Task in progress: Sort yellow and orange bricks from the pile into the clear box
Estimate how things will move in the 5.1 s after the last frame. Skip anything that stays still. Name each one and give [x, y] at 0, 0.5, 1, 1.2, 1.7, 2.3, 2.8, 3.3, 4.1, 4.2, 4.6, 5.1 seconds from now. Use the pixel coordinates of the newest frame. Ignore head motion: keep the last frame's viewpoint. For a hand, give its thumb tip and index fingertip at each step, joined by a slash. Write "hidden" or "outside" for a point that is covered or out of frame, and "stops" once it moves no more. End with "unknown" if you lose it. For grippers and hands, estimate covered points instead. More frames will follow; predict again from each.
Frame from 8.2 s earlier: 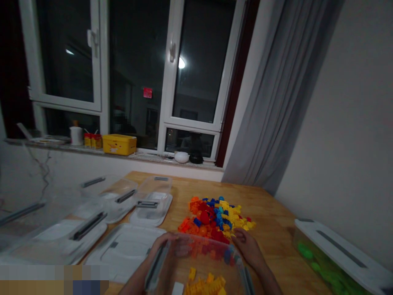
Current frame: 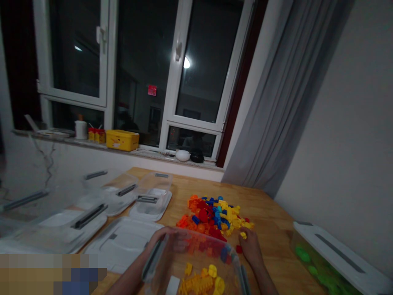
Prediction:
rounded yellow brick: [243, 235] [236, 237] [226, 239] [225, 244] [219, 275] [219, 275] [219, 275] [219, 275] [219, 275] [219, 275] [219, 275] hidden
small yellow brick: hidden hidden hidden hidden [249, 225] [249, 225] hidden hidden hidden hidden [226, 249] [220, 270]
right hand: [240, 234]/[240, 229] [240, 223]/[241, 223] [229, 238]/[227, 233] [229, 246]/[226, 239] [233, 228]/[229, 231] [250, 232]/[255, 224] [248, 232]/[248, 226] [245, 233]/[243, 226] [232, 224]/[230, 223] [231, 227]/[228, 225] [231, 251]/[224, 245] [241, 229]/[241, 230]

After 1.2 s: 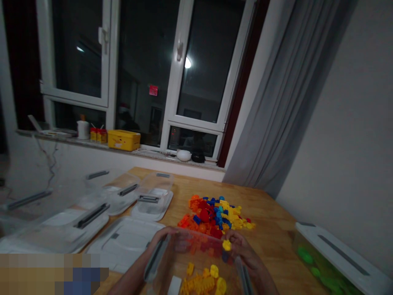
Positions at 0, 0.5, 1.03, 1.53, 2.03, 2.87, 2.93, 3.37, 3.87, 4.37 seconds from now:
rounded yellow brick: [227, 245] [221, 276] [221, 276] [221, 276] [221, 276] [221, 276] [221, 276] [221, 276] hidden hidden
small yellow brick: hidden [250, 226] [250, 226] hidden hidden hidden hidden [228, 250] [222, 272] [222, 272]
right hand: [230, 247]/[227, 240] [235, 229]/[230, 232] [251, 233]/[256, 225] [249, 233]/[249, 227] [246, 234]/[244, 227] [234, 225]/[232, 224] [232, 227]/[230, 226] [233, 252]/[225, 246] [242, 230]/[242, 231] [238, 235]/[238, 232]

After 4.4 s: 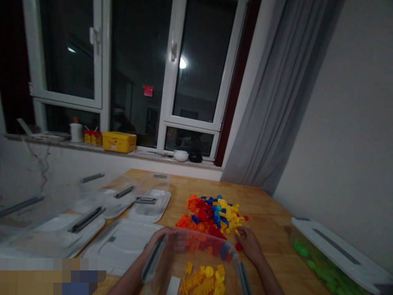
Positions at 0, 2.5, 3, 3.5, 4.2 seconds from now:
thin yellow brick: [237, 233] [232, 234] [225, 261] hidden hidden
right hand: [236, 232]/[236, 229] [233, 234]/[230, 231] [233, 238]/[230, 241] [246, 228]/[246, 226] [242, 232]/[240, 229]

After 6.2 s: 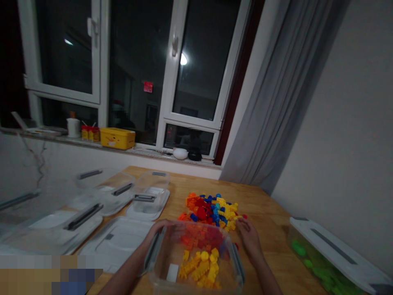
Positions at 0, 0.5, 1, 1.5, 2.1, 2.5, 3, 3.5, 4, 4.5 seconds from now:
round yellow brick: hidden [224, 226] [224, 233] [223, 233] [206, 251] stops
yellow block brick: hidden hidden hidden hidden hidden hidden hidden [238, 222] [234, 219] [221, 237]
right hand: [237, 221]/[238, 220] [228, 228]/[226, 227] [228, 234]/[225, 230] [228, 238]/[227, 233] [238, 222]/[238, 222] [237, 228]/[236, 218] [238, 227]/[236, 221] [237, 224]/[237, 224] [234, 220]/[233, 220] [224, 240]/[220, 231]

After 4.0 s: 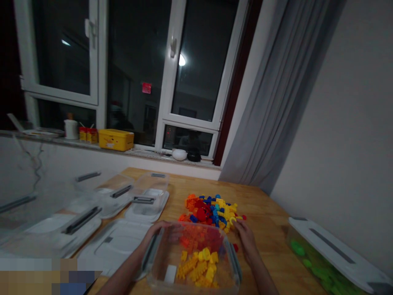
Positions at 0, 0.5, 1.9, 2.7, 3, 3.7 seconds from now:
yellow block brick: [233, 220] [221, 239] hidden hidden hidden hidden
right hand: [233, 221]/[232, 221] [224, 242]/[219, 233] [231, 231]/[232, 224] [234, 231]/[233, 223] stops

